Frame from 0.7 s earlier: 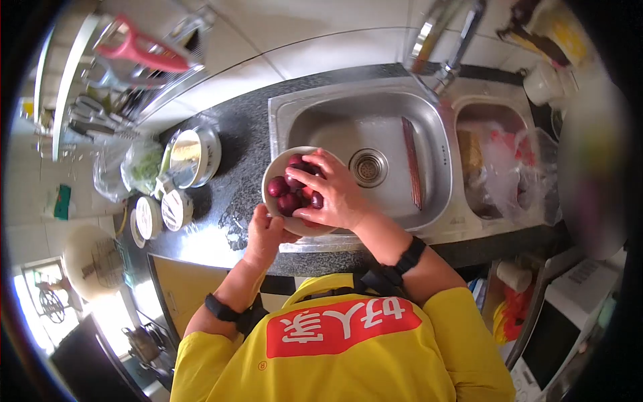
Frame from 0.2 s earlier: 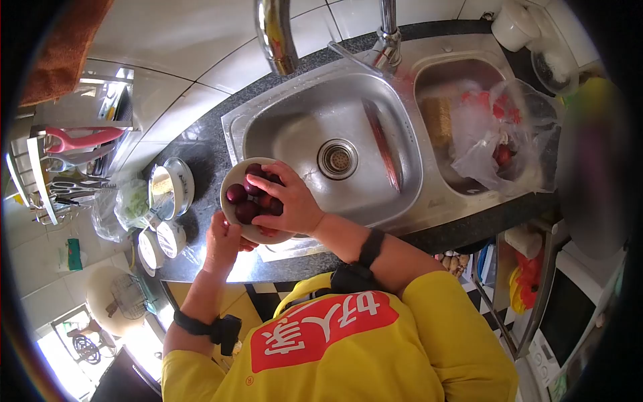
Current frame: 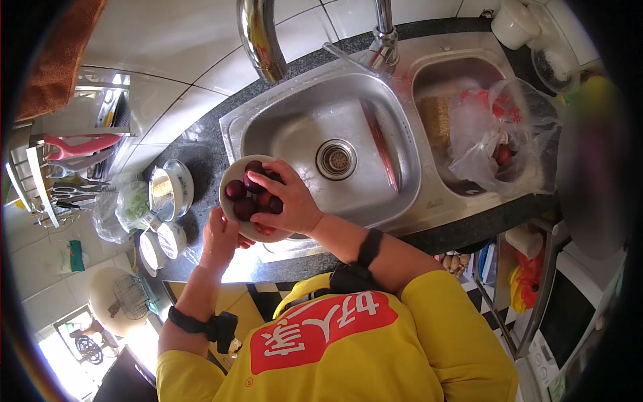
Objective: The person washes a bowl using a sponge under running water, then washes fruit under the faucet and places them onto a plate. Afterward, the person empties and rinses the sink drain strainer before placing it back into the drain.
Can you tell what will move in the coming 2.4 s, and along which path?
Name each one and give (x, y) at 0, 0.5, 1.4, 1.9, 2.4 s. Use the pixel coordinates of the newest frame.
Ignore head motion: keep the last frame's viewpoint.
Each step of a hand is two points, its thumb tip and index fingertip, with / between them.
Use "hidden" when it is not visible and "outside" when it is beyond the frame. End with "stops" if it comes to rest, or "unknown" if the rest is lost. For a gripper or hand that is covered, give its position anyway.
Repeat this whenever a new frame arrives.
white bowl of plums: (260, 198) (269, 194) (271, 193) (273, 193) (266, 207)
left hand: (233, 221)/(234, 211) (242, 213)/(241, 207) (243, 210)/(242, 205) (245, 212)/(246, 205) (250, 232)/(252, 225)
right hand: (258, 219)/(253, 177) (266, 211)/(264, 169) (268, 209)/(266, 167) (269, 209)/(266, 170) (249, 242)/(227, 210)

